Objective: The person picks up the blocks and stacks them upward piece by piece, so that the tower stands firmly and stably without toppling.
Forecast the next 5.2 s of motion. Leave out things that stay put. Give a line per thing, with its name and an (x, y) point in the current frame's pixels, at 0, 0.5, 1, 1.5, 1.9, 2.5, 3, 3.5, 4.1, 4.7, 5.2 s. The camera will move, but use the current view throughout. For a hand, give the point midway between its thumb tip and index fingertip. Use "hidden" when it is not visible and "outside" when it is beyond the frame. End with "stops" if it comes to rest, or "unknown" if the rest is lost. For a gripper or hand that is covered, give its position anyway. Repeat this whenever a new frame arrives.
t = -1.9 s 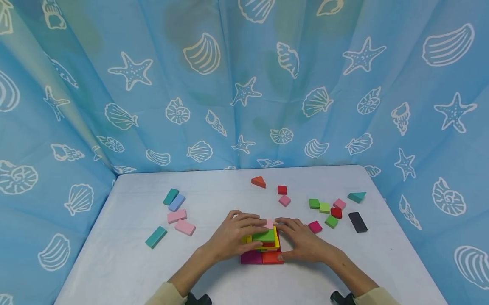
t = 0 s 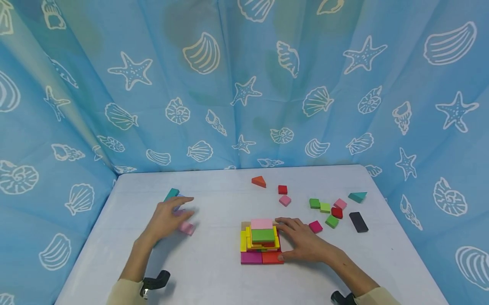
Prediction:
pink rectangular block: (180, 214) (180, 214) (182, 210) (231, 211) (260, 220) stops
pink rectangular block: (186, 229) (186, 229) (186, 229) (186, 229) (186, 229) (186, 229) (186, 229) (186, 229) (186, 229) (187, 226) (213, 218)
left hand: (201, 204) (182, 214) (187, 209) (233, 211) (259, 218) (262, 221) (261, 220) (227, 210) (187, 220) (189, 222) (214, 216)

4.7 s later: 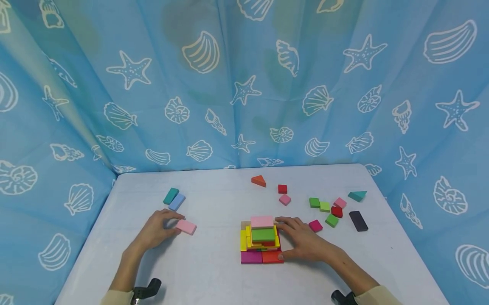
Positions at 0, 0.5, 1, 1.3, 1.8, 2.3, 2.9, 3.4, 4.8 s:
pink rectangular block: (186, 226) (213, 218) (253, 231) (259, 237) (261, 235) stops
light blue rectangular block: (176, 202) (176, 202) (176, 202) (176, 202) (176, 202) (176, 202) (176, 202) (176, 202) (210, 199)
left hand: (189, 221) (214, 215) (250, 227) (258, 233) (259, 233) (261, 233) (261, 232) (225, 203) (214, 197)

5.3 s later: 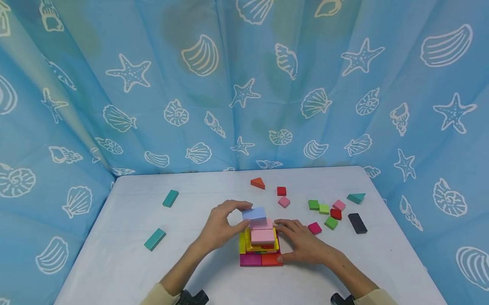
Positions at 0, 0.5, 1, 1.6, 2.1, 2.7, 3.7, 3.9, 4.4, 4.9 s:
light blue rectangular block: (254, 214) (261, 221) stops
teal rectangular block: (170, 198) (170, 198) (170, 198) (170, 198) (170, 198) (171, 197) (232, 198) (249, 213) (264, 233) (264, 233)
left hand: (255, 211) (263, 217) (264, 219) (240, 207) (187, 192) (179, 196) (234, 200) (251, 214) (265, 236) (265, 238)

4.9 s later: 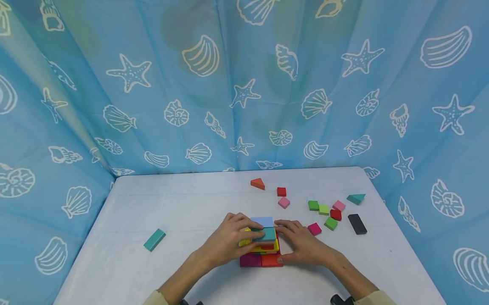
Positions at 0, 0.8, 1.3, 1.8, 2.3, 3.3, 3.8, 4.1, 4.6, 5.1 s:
magenta square block: (314, 229) (314, 229) (314, 229) (314, 229) (312, 227) (268, 220) stops
left hand: (265, 238) (249, 224) (249, 238) stops
right hand: (276, 240) (276, 240) (276, 241) (301, 225) (312, 225) (270, 219) (268, 219) (268, 219) (282, 206) (312, 202)

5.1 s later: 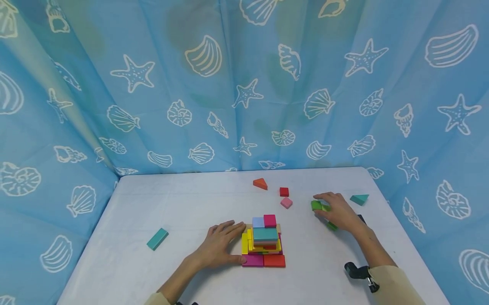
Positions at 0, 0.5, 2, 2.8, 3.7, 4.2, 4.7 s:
green square block: (316, 205) (308, 200) (258, 220) stops
pink square block: (287, 202) (287, 202) (287, 202) (287, 202) (284, 198) (275, 230) (274, 233)
right hand: (315, 202) (306, 199) (258, 220) (276, 197) (286, 198) (279, 230) (278, 234)

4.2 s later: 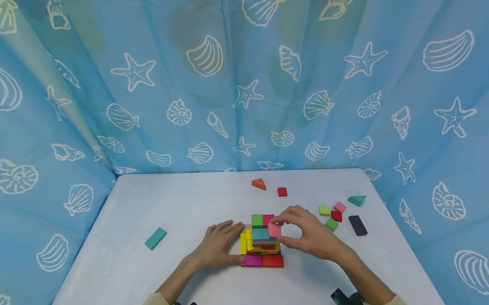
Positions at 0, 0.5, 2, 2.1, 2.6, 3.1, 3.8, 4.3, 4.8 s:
red square block: (282, 191) (282, 191) (282, 191) (282, 191) (283, 192) (266, 197) (258, 230) stops
right hand: (278, 229) (277, 234) (285, 193) (285, 190) (283, 190) (266, 197) (257, 231) (258, 232) (285, 211)

